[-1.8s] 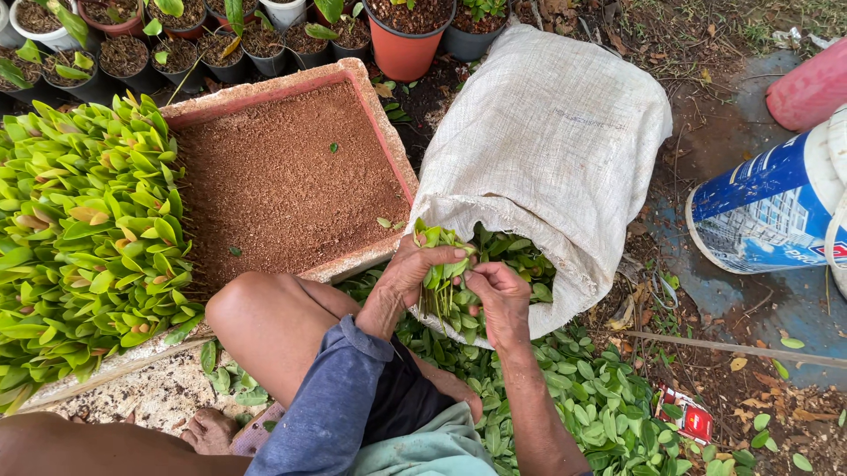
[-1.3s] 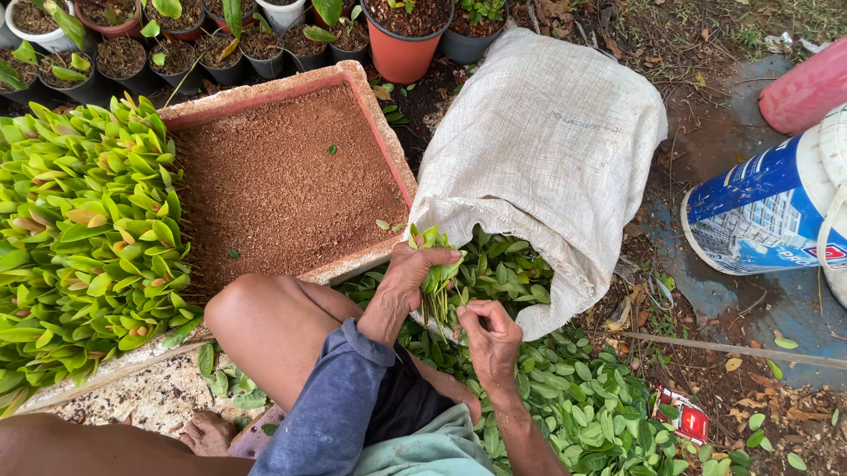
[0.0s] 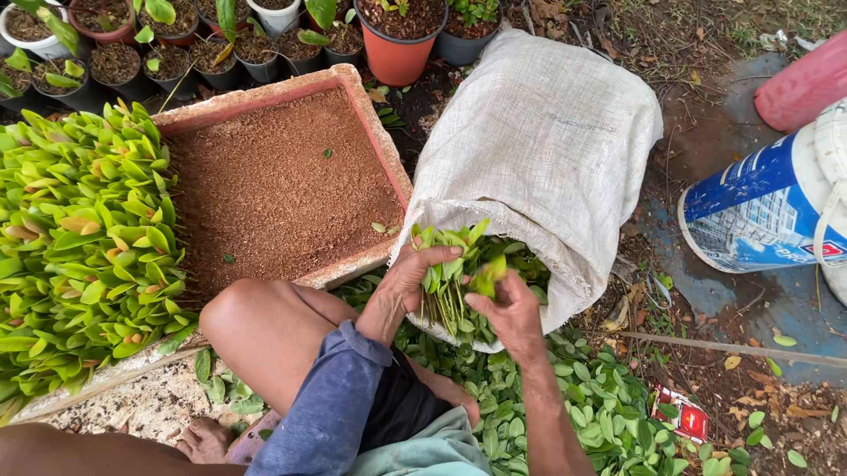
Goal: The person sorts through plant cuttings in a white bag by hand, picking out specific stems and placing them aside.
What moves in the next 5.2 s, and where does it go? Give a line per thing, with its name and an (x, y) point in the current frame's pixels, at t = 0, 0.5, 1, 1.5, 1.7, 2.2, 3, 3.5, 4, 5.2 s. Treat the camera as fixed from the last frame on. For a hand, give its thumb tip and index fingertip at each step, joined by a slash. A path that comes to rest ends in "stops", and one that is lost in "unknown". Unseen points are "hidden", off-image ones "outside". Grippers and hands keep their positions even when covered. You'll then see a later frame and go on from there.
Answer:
bunch of green plant cuttings: (443, 267) (447, 278) (441, 269) (409, 244) (401, 245) (412, 261) (430, 265) (427, 265) (435, 264) (409, 248)
leafy green cutting: (488, 276) (510, 271) (469, 272) hidden hidden hidden hidden hidden hidden hidden
left hand: (477, 254)/(460, 242) (474, 271)/(462, 255) (467, 258)/(459, 250) (423, 222)/(412, 217) (420, 228)/(410, 202) (441, 256)/(435, 243) (448, 247)/(440, 235) (456, 263)/(451, 239) (454, 258)/(449, 239) (429, 224)/(413, 209)
right hand: (467, 297)/(479, 271) (490, 287)/(499, 257) (463, 282)/(469, 276) (465, 326)/(465, 331) (454, 322)/(452, 313) (486, 259)/(489, 241) (461, 272)/(467, 253) (471, 276)/(469, 263) (456, 277)/(461, 267) (503, 268)/(506, 260)

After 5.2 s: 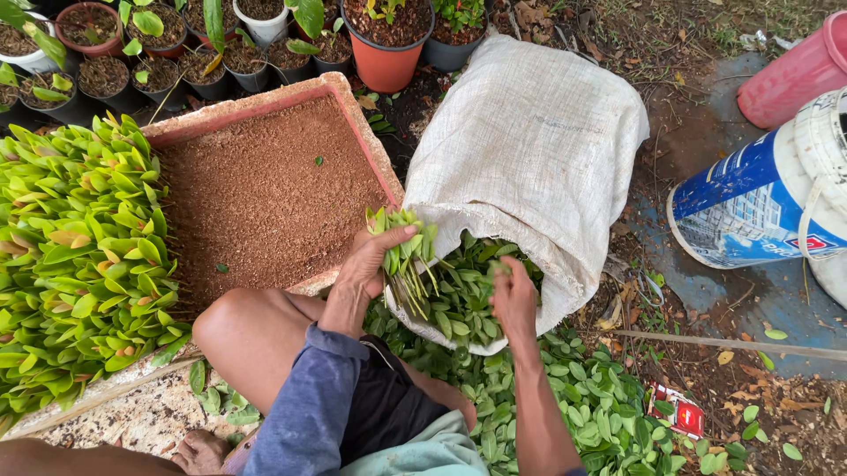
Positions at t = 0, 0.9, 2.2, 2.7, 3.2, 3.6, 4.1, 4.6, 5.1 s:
bunch of green plant cuttings: (404, 251) (442, 276) (423, 276) (399, 251) (421, 266) (433, 279) (390, 246) (435, 277) (440, 286)
left hand: (423, 227)/(408, 213) (490, 263)/(455, 240) (448, 257)/(438, 248) (417, 227)/(401, 219) (453, 252)/(441, 237) (461, 270)/(452, 254) (404, 228)/(392, 219) (455, 264)/(447, 252) (487, 272)/(479, 255)
right hand: (497, 270)/(501, 262) (478, 294)/(474, 279) (447, 306)/(449, 308) (460, 247)/(478, 250) (495, 290)/(494, 283) (454, 287)/(458, 283) (455, 337)/(452, 335) (526, 317)/(528, 325) (486, 310)/(474, 305)

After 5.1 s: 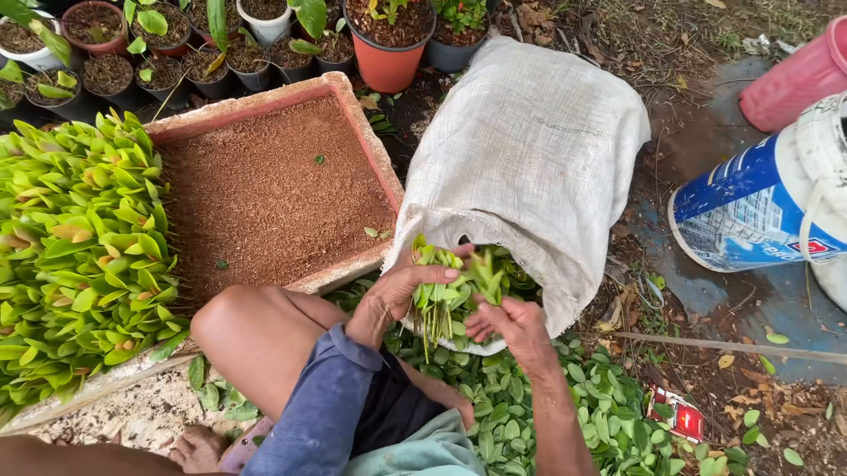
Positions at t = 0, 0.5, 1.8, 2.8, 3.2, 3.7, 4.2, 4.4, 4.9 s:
bunch of green plant cuttings: (435, 284) (435, 277) (414, 265) (413, 270) (419, 278) (418, 275) (389, 257) (394, 253) (403, 259)
left hand: (481, 270)/(475, 254) (462, 268)/(449, 255) (429, 243)/(422, 237) (456, 251)/(423, 238) (446, 271)/(436, 257) (443, 270)/(431, 257) (412, 241)/(406, 233) (423, 235)/(411, 219) (432, 242)/(425, 225)
right hand: (482, 309)/(471, 305) (480, 293)/(476, 275) (465, 330)/(468, 332) (457, 290)/(444, 297) (442, 292)/(441, 293) (428, 308)/(427, 312) (415, 367)/(408, 349) (444, 330)/(431, 314) (476, 291)/(478, 277)

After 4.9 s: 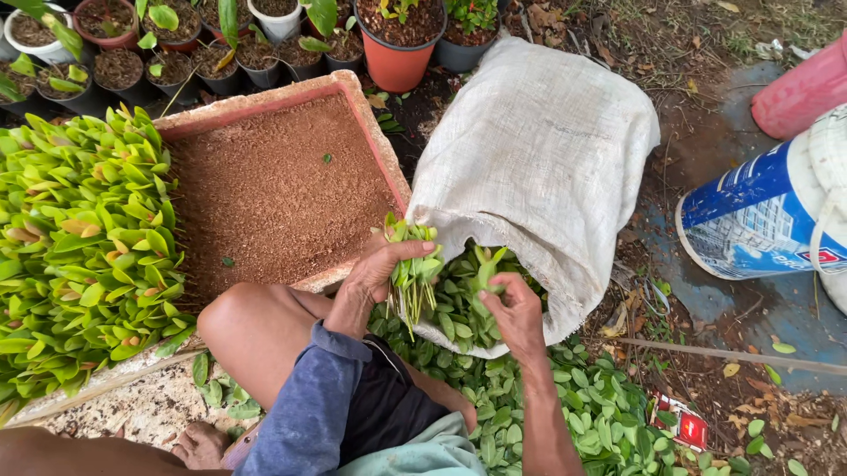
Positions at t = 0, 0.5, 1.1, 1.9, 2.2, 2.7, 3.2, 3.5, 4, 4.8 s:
bunch of green plant cuttings: (413, 263) (439, 280) (424, 272) (397, 248) (395, 251) (418, 278) (422, 275) (429, 276) (423, 276) (418, 273)
leafy green cutting: (487, 268) (462, 275) hidden hidden hidden hidden hidden hidden hidden hidden
leafy green cutting: hidden hidden hidden hidden hidden (508, 273) (458, 262) (457, 267) (455, 263) hidden
left hand: (443, 247)/(435, 229) (466, 276)/(458, 256) (461, 254)/(436, 239) (410, 227)/(402, 202) (408, 233)/(401, 221) (442, 263)/(439, 262) (444, 261)/(436, 247) (457, 268)/(440, 252) (442, 266)/(443, 252) (438, 264)/(438, 244)
right hand: (484, 296)/(486, 283) (466, 291)/(466, 283) (447, 277)/(453, 278) (435, 317)/(435, 304) (502, 284)/(499, 268) (518, 275)/(533, 260) (528, 282)/(518, 257) (467, 287)/(471, 273) (476, 280)/(476, 263) (448, 292)/(452, 282)

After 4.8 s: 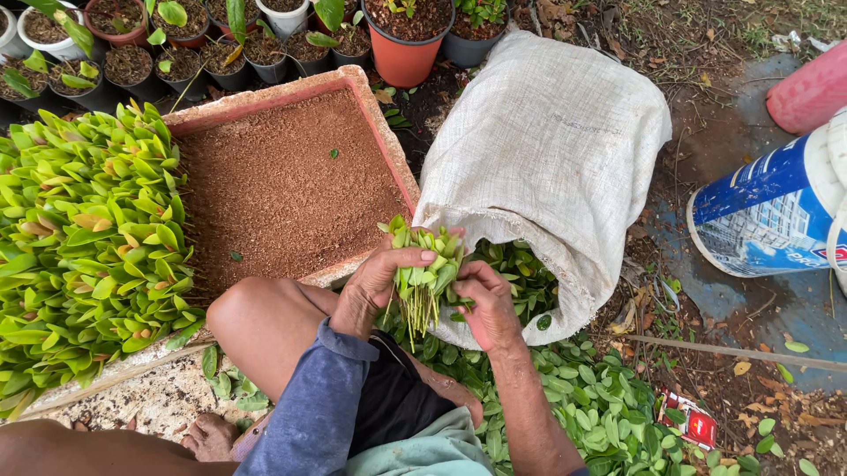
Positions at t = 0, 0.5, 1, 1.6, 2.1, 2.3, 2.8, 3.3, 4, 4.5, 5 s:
bunch of green plant cuttings: (423, 268) (414, 274) (383, 243) (417, 263) (444, 279) (435, 275) (422, 279) (394, 249) (406, 258) (441, 284) (440, 275)
leafy green cutting: hidden hidden hidden (511, 278) (472, 271) hidden hidden hidden hidden hidden hidden
left hand: (443, 259)/(443, 238) (431, 256)/(425, 245) (394, 215)/(388, 208) (432, 243)/(427, 237) (473, 275)/(469, 253) (474, 262)/(454, 243) (448, 265)/(437, 252) (403, 223)/(400, 197) (426, 243)/(422, 228) (468, 280)/(472, 255) (457, 257)/(458, 256)
right hand: (454, 287)/(457, 277) (442, 298)/(445, 296) (466, 342)/(463, 348) (528, 291)/(523, 287) (478, 287)/(478, 275) (467, 281)/(468, 269) (452, 288)/(452, 284) (435, 370)/(441, 353) (468, 289)/(464, 288) (476, 284)/(473, 277) (465, 288)/(464, 290)

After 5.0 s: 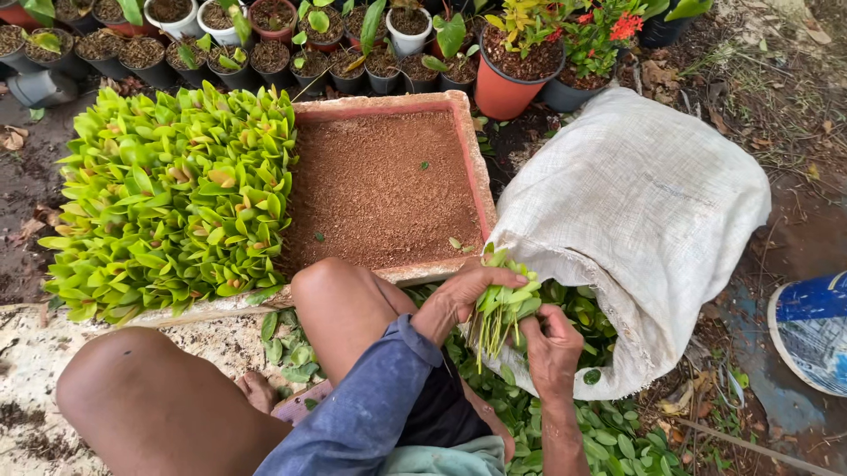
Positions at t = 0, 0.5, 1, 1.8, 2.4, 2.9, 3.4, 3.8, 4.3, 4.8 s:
bunch of green plant cuttings: (504, 297) (476, 272) (486, 280) (496, 292) (496, 303) (492, 303) (492, 310) (466, 271) (475, 278) (495, 303)
leafy green cutting: hidden hidden hidden hidden hidden hidden hidden hidden (523, 346) (557, 315)
left hand: (526, 284)/(525, 283) (495, 257)/(495, 252) (517, 271)/(511, 250) (503, 277)/(512, 274) (524, 292)/(517, 279) (517, 296)/(508, 284) (526, 313)/(518, 289) (482, 252)/(491, 250) (493, 270)/(491, 256) (525, 302)/(527, 295)
right hand: (526, 316)/(524, 318) (489, 434)/(508, 390) (541, 358)/(540, 347) (549, 319)/(554, 291) (526, 313)/(528, 303) (526, 327)/(527, 322) (519, 320)/(524, 318) (493, 387)/(490, 381) (526, 360)/(529, 352) (555, 339)/(553, 325)

